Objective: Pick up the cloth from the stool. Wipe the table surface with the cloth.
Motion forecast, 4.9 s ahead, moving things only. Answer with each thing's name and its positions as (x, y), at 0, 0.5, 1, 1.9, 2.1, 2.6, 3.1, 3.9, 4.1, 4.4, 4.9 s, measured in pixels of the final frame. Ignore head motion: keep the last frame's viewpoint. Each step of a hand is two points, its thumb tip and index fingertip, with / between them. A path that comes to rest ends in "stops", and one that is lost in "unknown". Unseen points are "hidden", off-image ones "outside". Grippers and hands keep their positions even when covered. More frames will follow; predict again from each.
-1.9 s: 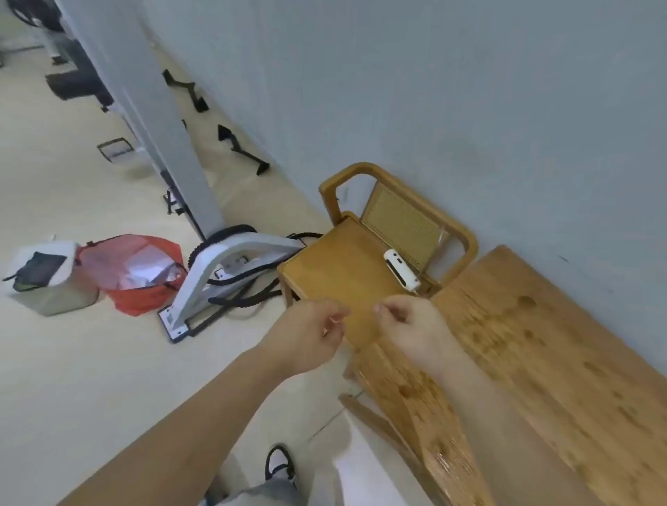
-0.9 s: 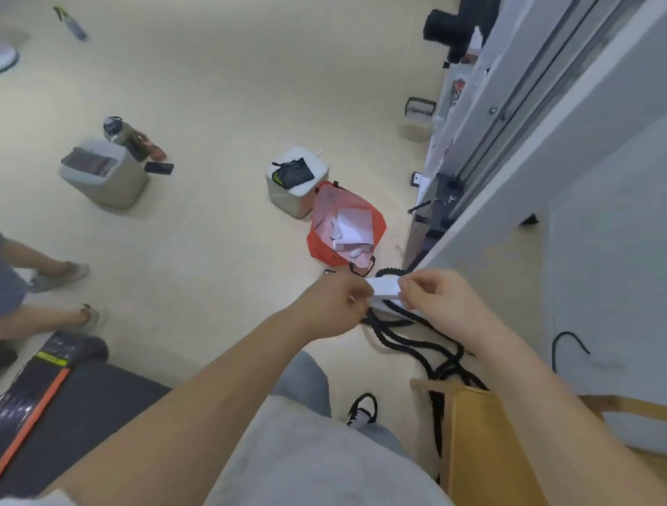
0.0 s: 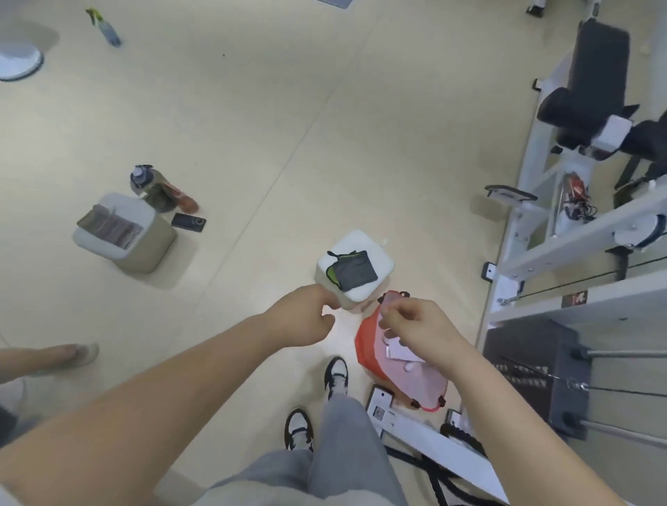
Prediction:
dark gray cloth with green lining: (352, 270) (352, 270) (349, 271) (397, 272) (432, 282) (443, 457) outside hidden hidden hidden outside
left hand: (329, 313)/(337, 301) (344, 227)/(345, 229) (334, 233)/(339, 233) (396, 237)/(413, 227) (428, 243)/(469, 205) (479, 451)/(504, 423) outside unknown
right hand: (386, 312)/(388, 330) (381, 227)/(382, 226) (358, 246)/(362, 248) (407, 233)/(405, 232) (446, 225)/(445, 233) (586, 440)/(542, 457) unknown

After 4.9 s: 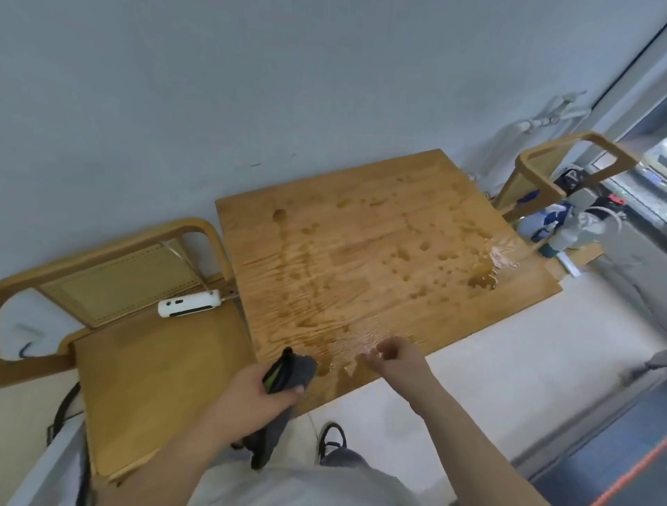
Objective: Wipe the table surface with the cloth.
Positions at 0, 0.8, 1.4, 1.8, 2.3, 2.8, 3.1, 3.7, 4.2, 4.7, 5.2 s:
dark gray cloth with green lining: (277, 402) (288, 347) (317, 361) (313, 356) (329, 353) (327, 328) (361, 346) (352, 315) (327, 332) (321, 326) (406, 327)
left hand: (304, 388)/(299, 380) (280, 376)/(286, 343) (323, 391)/(334, 352) (321, 387)/(328, 348) (325, 376)/(345, 347) (315, 345)/(340, 321) (356, 389)/(376, 353) (361, 337)/(359, 305) (339, 353)/(333, 320) (332, 353)/(327, 315) (402, 351)/(412, 322)
right hand: (364, 354)/(376, 354) (357, 378)/(373, 315) (359, 373)/(374, 315) (358, 375)/(373, 314) (360, 369)/(370, 318) (393, 357)/(416, 301) (421, 349)/(427, 305) (443, 354)/(437, 311) (440, 346)/(436, 316) (445, 322)/(433, 317) (431, 326)/(420, 311)

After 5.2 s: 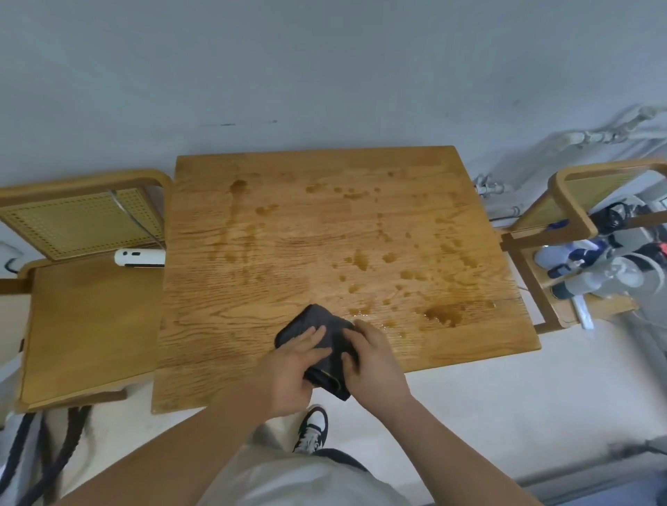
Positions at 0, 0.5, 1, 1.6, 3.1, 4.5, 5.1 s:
dark gray cloth with green lining: (320, 347) (394, 315) (345, 328) (239, 322) (216, 309) (228, 216) (248, 210)
left hand: (305, 374)/(332, 343) (292, 367)/(309, 346) (276, 376)/(287, 345) (186, 353)/(200, 322) (130, 303)/(173, 270) (177, 263)/(184, 210) (179, 260)/(182, 208)
right hand: (347, 354)/(345, 332) (372, 342)/(388, 311) (338, 346)/(339, 322) (221, 346)/(235, 321) (173, 337)/(207, 324) (207, 236)/(220, 219) (231, 225)/(241, 216)

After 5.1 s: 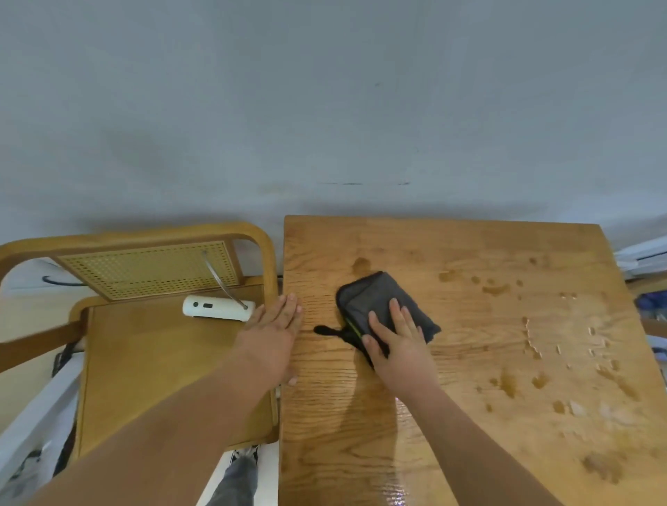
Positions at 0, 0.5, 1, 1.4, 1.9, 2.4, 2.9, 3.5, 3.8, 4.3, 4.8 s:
dark gray cloth with green lining: (384, 313) (352, 364) (356, 241) (346, 306) (356, 240) (328, 265) (321, 264) (357, 271) (340, 412) (361, 387) outside
left hand: (299, 371)/(300, 299) (297, 371)/(300, 300) (294, 369)/(299, 297) (295, 370)/(298, 302) (294, 373)/(298, 302) (294, 370)/(297, 301) (295, 372)/(297, 299) (297, 373)/(297, 301) (288, 416)/(298, 355) (282, 473)/(296, 411) outside/(411, 504)
right hand: (367, 335)/(370, 313) (337, 400)/(335, 380) (344, 252)/(344, 246) (333, 338)/(335, 327) (345, 264)/(345, 249) (322, 293)/(316, 271) (317, 299)/(313, 271) (334, 303)/(349, 273) (312, 460)/(325, 411) (334, 423)/(349, 384) outside

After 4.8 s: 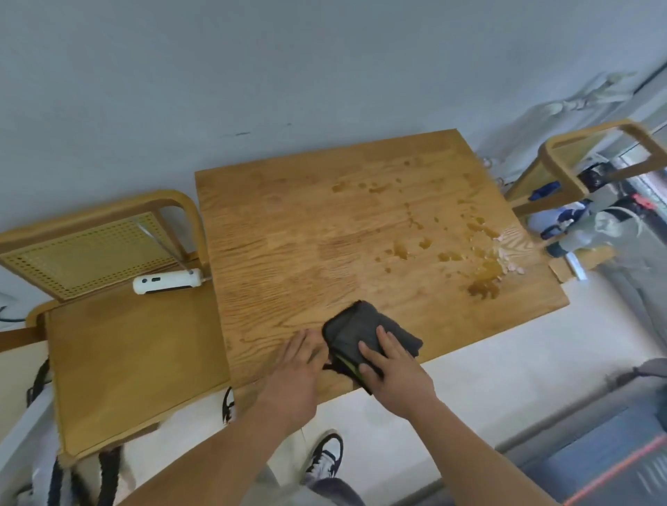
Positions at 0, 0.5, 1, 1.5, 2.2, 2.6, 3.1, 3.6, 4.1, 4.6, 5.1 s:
dark gray cloth with green lining: (369, 341) (360, 349) (408, 314) (408, 313) (400, 303) (462, 309) (511, 291) (521, 288) (516, 273) (512, 280) (513, 279)
left hand: (316, 377)/(327, 335) (339, 348)/(337, 313) (402, 339)/(404, 305) (435, 333)/(418, 299) (421, 324)/(411, 294) (482, 342)/(472, 311) (527, 312)/(522, 287) (526, 308)/(526, 285) (519, 293)/(520, 272) (517, 300)/(518, 278) (513, 298)/(517, 276)
right hand: (362, 363)/(361, 343) (335, 387)/(330, 359) (403, 355)/(389, 323) (470, 335)/(446, 322) (519, 290)/(507, 278) (551, 287)/(551, 267) (552, 298)/(543, 252) (557, 299)/(543, 252) (574, 294)/(541, 254) (569, 287)/(542, 256) (564, 286)/(544, 253)

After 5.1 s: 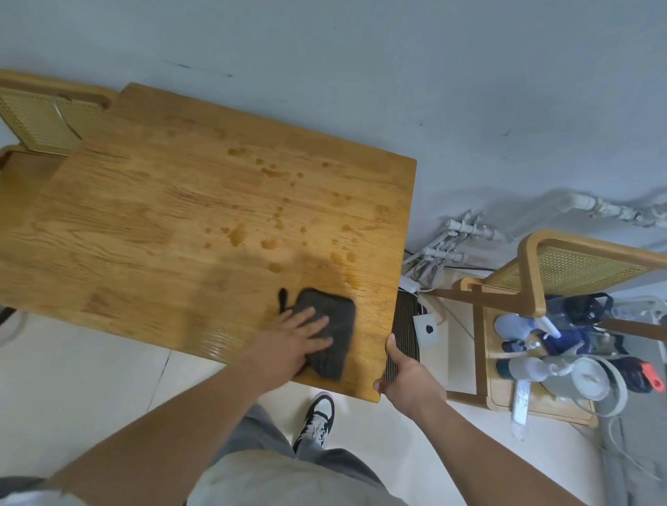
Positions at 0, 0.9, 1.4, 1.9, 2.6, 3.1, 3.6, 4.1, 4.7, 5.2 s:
dark gray cloth with green lining: (322, 331) (311, 337) (220, 298) (175, 245) (218, 203) (213, 213) (254, 240) (299, 261) (359, 279) (349, 284)
left hand: (304, 350)/(331, 332) (303, 359)/(320, 336) (200, 345)/(216, 317) (164, 270)/(184, 248) (212, 229)/(232, 205) (210, 242)/(228, 212) (248, 272)/(267, 242) (302, 288)/(320, 257) (341, 300)/(368, 287) (320, 305)/(348, 297)
right hand: (379, 377)/(390, 330) (357, 340)/(370, 299) (265, 325)/(297, 273) (243, 302)/(292, 268) (245, 303)/(293, 267) (267, 292)/(300, 271) (324, 304)/(347, 277) (353, 329)/(389, 298) (359, 324)/(400, 287) (356, 325)/(400, 285)

